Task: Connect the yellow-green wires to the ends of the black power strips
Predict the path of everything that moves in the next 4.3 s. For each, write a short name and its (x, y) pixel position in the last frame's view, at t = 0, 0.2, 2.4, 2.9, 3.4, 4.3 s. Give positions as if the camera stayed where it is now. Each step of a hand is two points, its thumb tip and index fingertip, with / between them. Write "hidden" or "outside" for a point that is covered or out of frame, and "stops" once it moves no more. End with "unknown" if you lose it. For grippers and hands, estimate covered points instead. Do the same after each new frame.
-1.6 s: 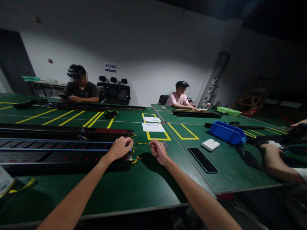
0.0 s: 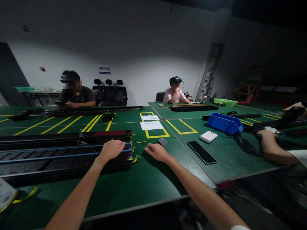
gray plastic end cover: (163, 142) (163, 142) (162, 136) (163, 135) (163, 137) (161, 142)
right hand: (145, 149)/(148, 152) (148, 145)/(149, 147) (166, 131)/(163, 133) (167, 131)/(164, 132) (168, 133)/(166, 130) (171, 129)/(168, 127)

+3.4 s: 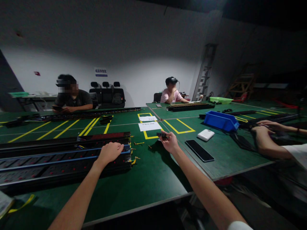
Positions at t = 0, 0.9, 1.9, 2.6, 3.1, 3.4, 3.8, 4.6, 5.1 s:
black and gray connector block: (162, 134) hidden hidden (163, 144) (163, 144) (163, 143) (162, 140) (165, 131) (158, 137)
right hand: (166, 133)/(164, 131) (169, 129)/(166, 127) (165, 130)/(164, 127) (167, 135)/(166, 135) (165, 139)/(164, 137) (160, 139)/(162, 140) (157, 144)/(161, 141) (160, 133)/(166, 126) (153, 139)/(155, 136)

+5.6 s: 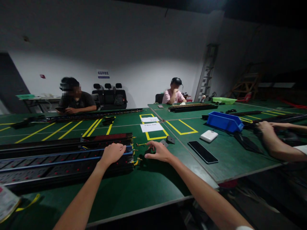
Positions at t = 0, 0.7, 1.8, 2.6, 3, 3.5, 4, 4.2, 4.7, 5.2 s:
black and gray connector block: (152, 148) (147, 156) (143, 159) (141, 159) (140, 160) (140, 160) (140, 160) (140, 161) stops
right hand: (145, 156)/(146, 145) (144, 170)/(141, 155) (137, 170)/(141, 155) (135, 171)/(136, 158) (135, 169)/(136, 161) (134, 169)/(136, 161) (134, 170)/(137, 162) (134, 171)/(136, 162) (147, 142)/(147, 145) (169, 140)/(169, 130)

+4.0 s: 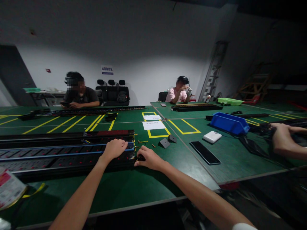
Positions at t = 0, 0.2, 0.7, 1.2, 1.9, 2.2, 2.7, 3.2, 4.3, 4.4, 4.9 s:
right hand: (135, 166)/(138, 158) (135, 167)/(138, 158) (149, 140)/(148, 142) (171, 138)/(171, 129) (170, 139)/(172, 132) (173, 130)/(173, 133) (176, 133)/(176, 135) stops

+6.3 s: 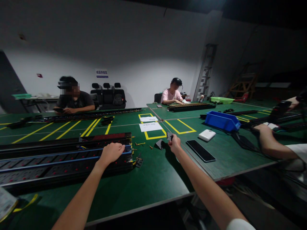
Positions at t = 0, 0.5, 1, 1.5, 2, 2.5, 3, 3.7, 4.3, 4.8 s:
black and gray connector block: (170, 136) (170, 136) (170, 136) (167, 137) (168, 137) (167, 138) (167, 137) (161, 135) (151, 147) (148, 149)
right hand: (172, 135)/(172, 136) (172, 134)/(171, 136) (171, 133)/(171, 136) (168, 134)/(169, 136) (168, 134)/(169, 137) (168, 135)/(168, 136) (167, 134)/(168, 136) (163, 134)/(163, 135) (151, 150)/(148, 149) (149, 153)/(144, 148)

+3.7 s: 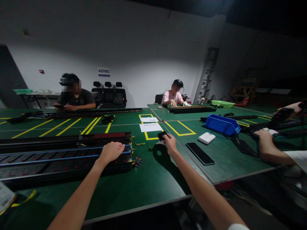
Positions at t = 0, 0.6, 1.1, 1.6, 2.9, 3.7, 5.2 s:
black and gray connector block: (162, 135) (151, 148) (148, 149) (147, 148) (140, 149) (139, 152) (137, 151)
left hand: (124, 145)/(121, 151) (124, 145)/(121, 151) (124, 145)/(121, 151) (124, 145)/(121, 151) (124, 145)/(121, 151) (124, 145)/(121, 151) (134, 145)/(132, 148)
right hand: (163, 135)/(163, 136) (151, 150)/(148, 150) (149, 153)/(144, 148) (147, 154)/(144, 141) (145, 153)/(145, 153) (145, 154)/(143, 155) (145, 155)/(141, 156)

